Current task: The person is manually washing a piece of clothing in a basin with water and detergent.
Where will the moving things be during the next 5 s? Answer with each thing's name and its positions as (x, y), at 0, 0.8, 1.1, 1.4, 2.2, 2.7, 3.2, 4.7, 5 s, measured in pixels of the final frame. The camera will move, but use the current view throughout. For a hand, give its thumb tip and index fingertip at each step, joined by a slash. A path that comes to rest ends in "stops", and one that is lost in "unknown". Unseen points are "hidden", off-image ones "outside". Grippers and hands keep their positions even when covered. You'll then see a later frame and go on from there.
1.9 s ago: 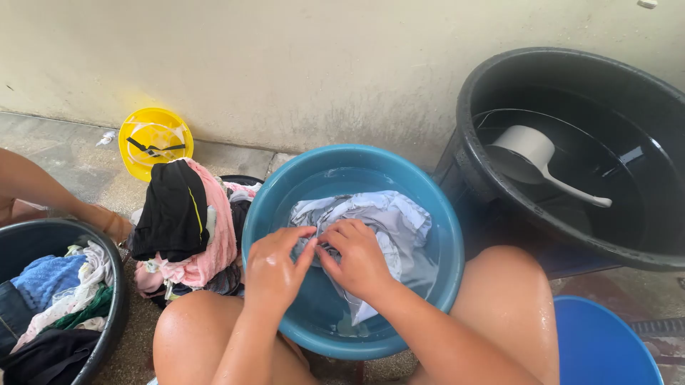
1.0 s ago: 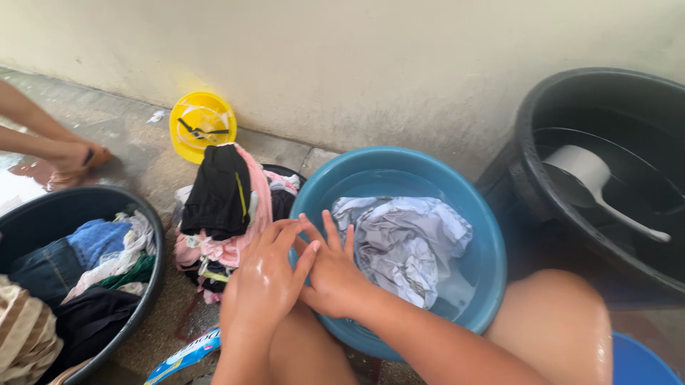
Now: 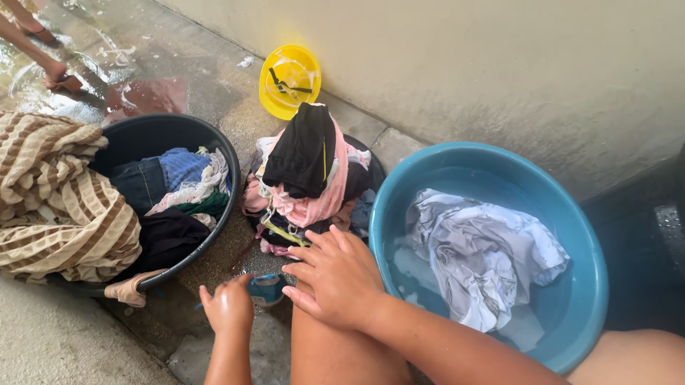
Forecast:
blue and pink Downy pouch: (260, 289) hidden (568, 238) (583, 240) (574, 242) (576, 241) (570, 240) (556, 226) (553, 215)
left hand: (238, 287)/(250, 276) (398, 193)/(467, 144) (457, 220)/(513, 220) (416, 220)/(458, 184) (425, 206)/(423, 192) (429, 207)/(425, 198) (427, 206)/(423, 196) (422, 207)/(414, 196) (424, 207)/(417, 203)
right hand: (288, 296)/(288, 270) (494, 202)/(417, 211) (558, 247)/(522, 233) (596, 274)/(606, 236) (606, 284)/(665, 239) (615, 279)/(672, 241) (606, 274)/(662, 241) (574, 275)/(636, 209) (592, 245)/(633, 209)

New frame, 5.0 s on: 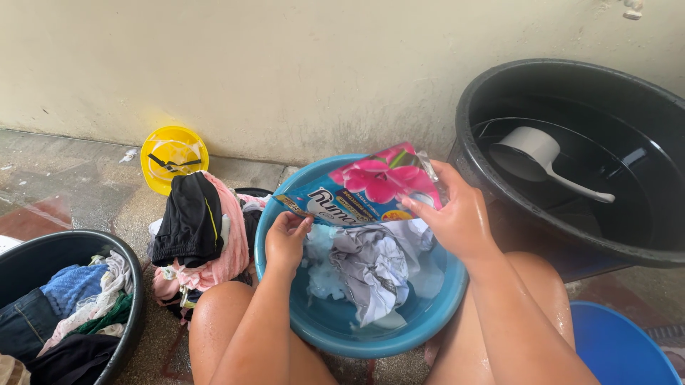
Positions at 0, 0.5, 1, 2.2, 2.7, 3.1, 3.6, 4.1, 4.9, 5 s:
blue and pink Downy pouch: (362, 192) (356, 195) (357, 192) (355, 199) (355, 203) (348, 208) (346, 191) (349, 192) stops
left hand: (311, 219)/(306, 219) (309, 219)/(304, 218) (311, 219)/(306, 220) (311, 212)/(272, 192) (317, 217)/(308, 205) (329, 224)/(315, 206) (309, 212)/(298, 202) (318, 214)/(315, 212) stops
right hand: (404, 203)/(419, 165) (391, 211)/(412, 166) (393, 200)/(410, 166) (424, 202)/(411, 184) (420, 199)/(411, 187) (404, 208)/(398, 192) (403, 219)/(415, 177) (378, 201)/(386, 181) (369, 210)/(372, 210) (371, 205)/(369, 200)

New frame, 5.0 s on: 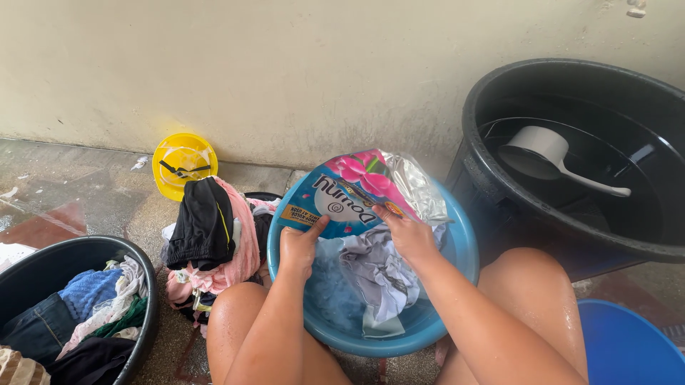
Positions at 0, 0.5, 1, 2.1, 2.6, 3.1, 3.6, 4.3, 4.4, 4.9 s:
blue and pink Downy pouch: (359, 195) (369, 214) (378, 218) (358, 208) (354, 205) (353, 204) (356, 208) (351, 210) stops
left hand: (326, 218)/(323, 212) (336, 223)/(307, 188) (336, 221)/(326, 212) (319, 217)/(303, 218) (314, 216)/(296, 219) (315, 220)/(304, 227) (317, 222)/(307, 225) (321, 222)/(311, 226) stops
right hand: (378, 208)/(376, 203) (383, 214)/(386, 197) (383, 216)/(380, 204) (354, 248)/(359, 231) (354, 250)/(354, 247) (349, 261)/(350, 242) (347, 258)/(350, 237) (350, 265)/(360, 231) stops

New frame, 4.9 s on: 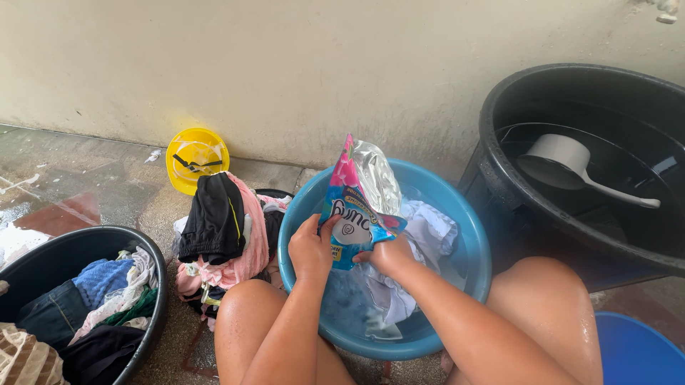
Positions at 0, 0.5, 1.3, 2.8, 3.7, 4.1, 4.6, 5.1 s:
light grey garment: (396, 284) (396, 284) (396, 284) (396, 284) (396, 284) (396, 284) (404, 241) (399, 257)
blue and pink Downy pouch: (359, 205) (354, 193) (257, 184) (178, 376) outside outside hidden hidden
left hand: (334, 217)/(324, 222) (316, 216)/(297, 212) (228, 230)/(237, 220) (176, 381)/(150, 378) (190, 293)/(156, 286) (339, 230)/(321, 190) (374, 283)/(367, 253) (353, 295)/(352, 293)
right hand: (354, 262)/(364, 229) (362, 220)/(366, 226) (301, 216)/(296, 221) (189, 365)/(191, 336) (316, 230)/(316, 210) (377, 275)/(392, 217) (408, 292)/(392, 241) (399, 287)/(396, 259)

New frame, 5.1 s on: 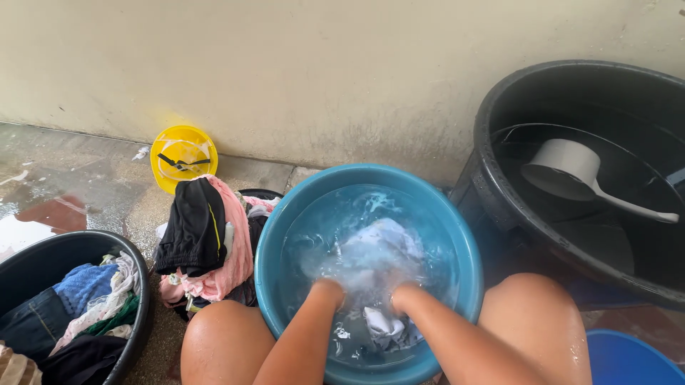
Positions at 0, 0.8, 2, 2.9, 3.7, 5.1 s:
light grey garment: (377, 273) (366, 263) (368, 265) (356, 247) (360, 241) (380, 244)
left hand: (337, 301)/(338, 299) (332, 240)/(335, 226) (349, 273)/(353, 246) (347, 259)/(347, 220) (353, 259)/(346, 226) (386, 234)/(379, 225)
right hand: (380, 299)/(380, 268) (372, 257)/(390, 250) (371, 289)/(360, 254) (368, 259)/(375, 229) (380, 262)/(365, 226) (391, 222)/(380, 221)

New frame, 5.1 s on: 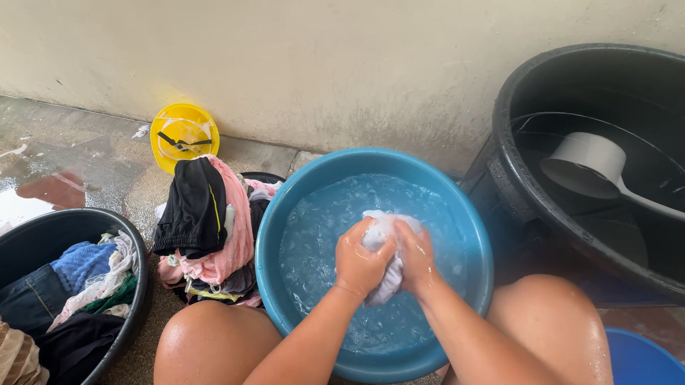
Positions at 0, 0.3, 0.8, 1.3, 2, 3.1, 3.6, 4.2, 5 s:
light grey garment: (385, 248) (384, 258) (370, 243) (370, 246) (374, 251) (359, 251) (365, 253) stops
left hand: (393, 237)/(385, 227) (385, 229)/(384, 235) (379, 244)/(350, 213) (366, 262)/(370, 242) (374, 216)/(368, 216) (344, 234)/(337, 210) (325, 277)/(315, 211) (139, 370)/(106, 384) outside
right hand: (397, 223)/(386, 222) (391, 224)/(381, 227) (368, 245)/(371, 212) (385, 274)/(372, 256) (385, 210)/(375, 211) (374, 239)/(375, 212) (336, 268)/(317, 228) outside/(69, 357) outside

